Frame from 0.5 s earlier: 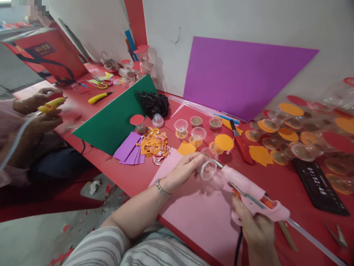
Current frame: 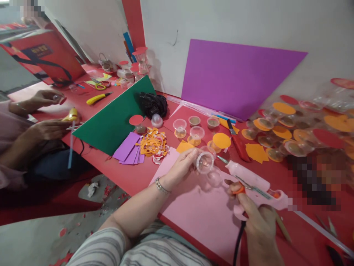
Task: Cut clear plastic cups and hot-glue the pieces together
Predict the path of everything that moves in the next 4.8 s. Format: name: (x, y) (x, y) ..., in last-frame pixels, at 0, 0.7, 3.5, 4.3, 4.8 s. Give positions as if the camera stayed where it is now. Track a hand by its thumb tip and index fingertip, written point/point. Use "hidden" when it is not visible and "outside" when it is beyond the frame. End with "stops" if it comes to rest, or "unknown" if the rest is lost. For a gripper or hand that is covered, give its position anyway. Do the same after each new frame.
pink hot glue gun: (256, 188) (292, 206) (272, 213) stops
clear plastic cup: (204, 163) (200, 156) (188, 153) (192, 149) (202, 147)
orange paper square: (257, 153) (257, 153) (255, 152) (271, 152) (204, 193)
left hand: (200, 149)/(206, 158) (194, 145)/(201, 149) (183, 140)/(189, 147) (187, 138)/(191, 141) (196, 145)/(200, 138)
right hand: (235, 190)/(233, 191) (269, 210)/(258, 202) (258, 161)/(257, 153) (287, 158)/(278, 158) (215, 200)/(212, 190)

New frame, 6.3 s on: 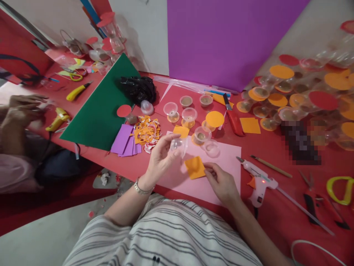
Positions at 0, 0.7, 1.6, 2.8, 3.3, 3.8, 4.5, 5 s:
clear plastic cup: (178, 148) (195, 167) (197, 164) (196, 168) (193, 166) (194, 167) (196, 168) (196, 170)
left hand: (180, 150)/(179, 137) (196, 175)/(196, 153) (197, 173)/(197, 148) (197, 176)/(198, 158) (179, 161)/(182, 152) (180, 161)/(183, 155) (180, 160)/(182, 155) (180, 156)/(181, 153)
right hand: (206, 171)/(202, 167) (218, 167)/(213, 164) (219, 166)/(215, 163) (222, 167)/(222, 162) (197, 173)/(197, 157) (195, 170)/(192, 164) (201, 169)/(201, 156) (198, 172)/(192, 162)

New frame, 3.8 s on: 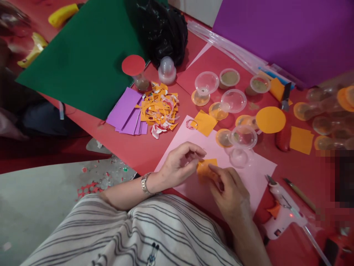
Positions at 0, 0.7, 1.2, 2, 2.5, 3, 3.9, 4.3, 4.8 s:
right hand: (210, 176)/(207, 166) (219, 178)/(223, 161) (213, 180)/(210, 166) (211, 179)/(204, 170) (209, 181)/(208, 165) (206, 177)/(206, 164) (206, 175)/(212, 162) (208, 175)/(209, 159) (208, 174)/(211, 162)

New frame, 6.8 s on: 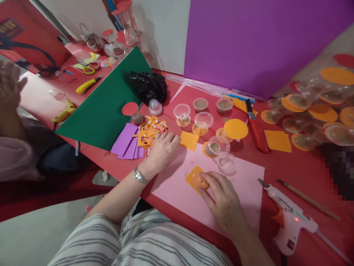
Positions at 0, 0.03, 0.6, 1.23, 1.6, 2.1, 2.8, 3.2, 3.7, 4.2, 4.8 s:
pink hot glue gun: (290, 214) (290, 214) (290, 214) (290, 214) (290, 214) (290, 214) (290, 214) (290, 214) (290, 214) (286, 218) (324, 227)
clear plastic cup: (199, 180) (200, 180) (196, 181) (197, 181) (200, 181) (193, 173) (177, 156) (176, 154) stops
orange paper square: (196, 178) (196, 178) (192, 179) (194, 179) (200, 181) (195, 172) (180, 156) (175, 153) stops
clear plastic cup: (227, 164) (227, 164) (227, 164) (227, 164) (227, 164) (227, 164) (226, 163) (231, 168) (221, 182) (221, 186) (221, 187)
left hand: (174, 142)/(176, 145) (173, 141)/(174, 143) (161, 140)/(168, 136) (199, 199)/(195, 166) (200, 189)/(197, 175) (191, 178)/(191, 171) (176, 159)/(175, 149) (191, 171)/(192, 158) (218, 184)/(226, 170) (215, 185)/(227, 175) (215, 185)/(225, 176)
right hand: (201, 185)/(199, 175) (201, 185)/(199, 175) (196, 185)/(195, 176) (197, 188)/(200, 169) (211, 183)/(211, 165) (213, 181)/(210, 170) (226, 171)/(227, 165) (235, 177)/(232, 174) (261, 213)/(257, 200) (272, 235)/(286, 237) (301, 239)/(310, 239)

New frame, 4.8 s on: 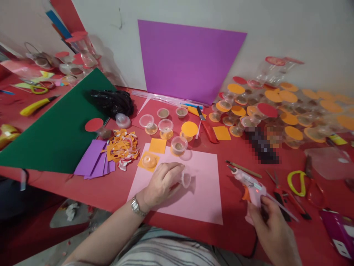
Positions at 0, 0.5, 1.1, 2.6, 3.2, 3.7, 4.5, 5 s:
pink hot glue gun: (253, 187) (220, 176) (222, 173) (221, 172) (233, 173) (221, 172) (203, 170) (205, 170)
clear plastic cup: (184, 178) (182, 178) (177, 173) (176, 170) (169, 158) (168, 148) (165, 153) (165, 153)
left hand: (181, 179)/(184, 168) (178, 179)/(182, 166) (174, 175)/(176, 162) (174, 172)/(175, 161) (174, 165)/(166, 150) (174, 154)/(165, 141) (169, 156)/(163, 145) (169, 156)/(162, 144)
right hand: (246, 201)/(253, 200) (220, 190)/(220, 183) (279, 163)/(277, 149) (219, 193)/(224, 194) (228, 189)/(233, 191) unknown

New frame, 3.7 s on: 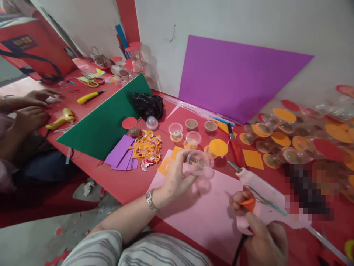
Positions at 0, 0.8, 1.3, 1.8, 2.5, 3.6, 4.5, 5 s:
pink hot glue gun: (259, 209) (235, 199) (236, 199) (236, 199) (238, 199) (239, 198) (240, 198) (243, 198)
clear plastic cup: (197, 163) (192, 166) (193, 166) (193, 167) (194, 167) (196, 168) (196, 168) (199, 171)
left hand: (203, 170)/(196, 155) (196, 171)/(192, 158) (196, 171)/(192, 157) (196, 170)/(193, 157) (197, 172)/(194, 158) (200, 174)/(197, 159) (198, 174)/(197, 158) (199, 176)/(201, 160)

